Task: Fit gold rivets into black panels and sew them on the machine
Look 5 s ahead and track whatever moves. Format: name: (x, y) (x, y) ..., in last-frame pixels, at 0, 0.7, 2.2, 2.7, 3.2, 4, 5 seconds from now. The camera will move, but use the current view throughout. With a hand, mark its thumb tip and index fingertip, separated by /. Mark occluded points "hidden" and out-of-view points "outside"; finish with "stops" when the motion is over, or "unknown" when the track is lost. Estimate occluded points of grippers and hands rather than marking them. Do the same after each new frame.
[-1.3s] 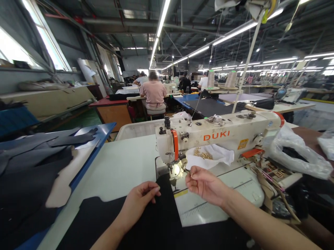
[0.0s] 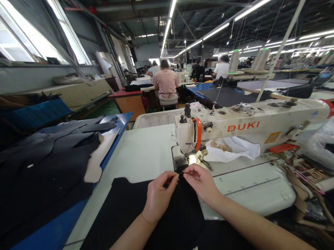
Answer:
black fabric panel: (170, 224) (170, 224) (170, 224) (170, 224) (170, 224) (170, 224) (175, 219)
small gold fitting: (183, 174) (182, 177) (180, 180) (183, 177) (184, 177) (189, 182) (186, 174)
short black strap: (181, 176) (180, 178) (180, 179) (183, 175) (184, 177) (188, 182) (185, 174)
left hand: (178, 177)/(179, 178) (181, 176)/(179, 177) (180, 182)/(174, 183) (184, 180)/(182, 174) (183, 181)/(182, 179) (186, 183)/(185, 183) (183, 176)/(187, 176)
right hand: (183, 175)/(185, 175) (182, 177)/(184, 177) (184, 180)/(185, 184) (185, 177)/(186, 180) (186, 181)/(186, 177) (194, 184)/(193, 187) (187, 174)/(187, 176)

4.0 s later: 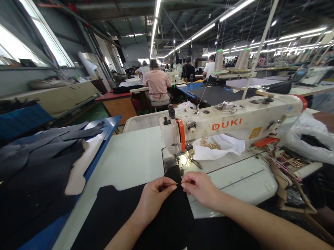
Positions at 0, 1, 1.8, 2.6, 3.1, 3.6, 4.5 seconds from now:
black fabric panel: (164, 222) (166, 223) (167, 226) (167, 228) (167, 228) (166, 226) (166, 224)
small gold fitting: (179, 184) (175, 176) hidden hidden hidden hidden hidden
short black strap: (178, 184) (175, 176) (176, 173) hidden hidden hidden hidden
left hand: (175, 186)/(175, 185) (173, 179)/(176, 178) (175, 177)/(178, 179) (175, 177)/(178, 179) (176, 177)/(177, 180) (176, 178)/(178, 180) (176, 175)/(179, 176)
right hand: (184, 185)/(183, 189) (177, 176)/(177, 178) (178, 172)/(177, 176) (181, 179)/(181, 179) (188, 205)/(182, 203) (185, 204)/(178, 199) (184, 203)/(179, 199)

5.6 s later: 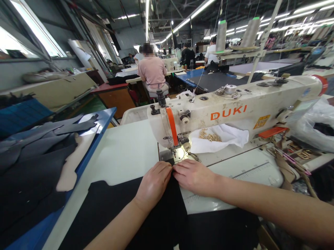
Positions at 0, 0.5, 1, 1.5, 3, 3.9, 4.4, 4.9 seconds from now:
black fabric panel: (162, 219) (162, 219) (163, 214) (165, 201) (163, 201) (164, 197) stops
left hand: (171, 170)/(175, 170) (171, 173)/(175, 170) (172, 169)/(176, 165) (173, 161)/(177, 158) (174, 158)/(177, 156) stops
right hand: (177, 179)/(177, 177) (177, 180)/(176, 177) (178, 176)/(177, 174) (179, 167)/(179, 167) (181, 173)/(176, 169) stops

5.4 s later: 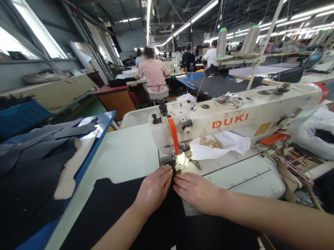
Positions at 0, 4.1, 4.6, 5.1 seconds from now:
left hand: (171, 175)/(175, 170) outside unknown

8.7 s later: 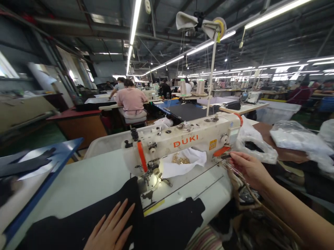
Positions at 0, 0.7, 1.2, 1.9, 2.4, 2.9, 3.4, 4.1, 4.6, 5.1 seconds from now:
small gold fitting: hidden hidden hidden hidden hidden (164, 184) (144, 203) (140, 203) (140, 205) (137, 206)
short black strap: (226, 156) (134, 214) (137, 202) hidden hidden (161, 182) (140, 208) (137, 205) stops
right hand: (231, 155)/(229, 155) (135, 210)/(140, 210) (139, 207)/(141, 205) unknown

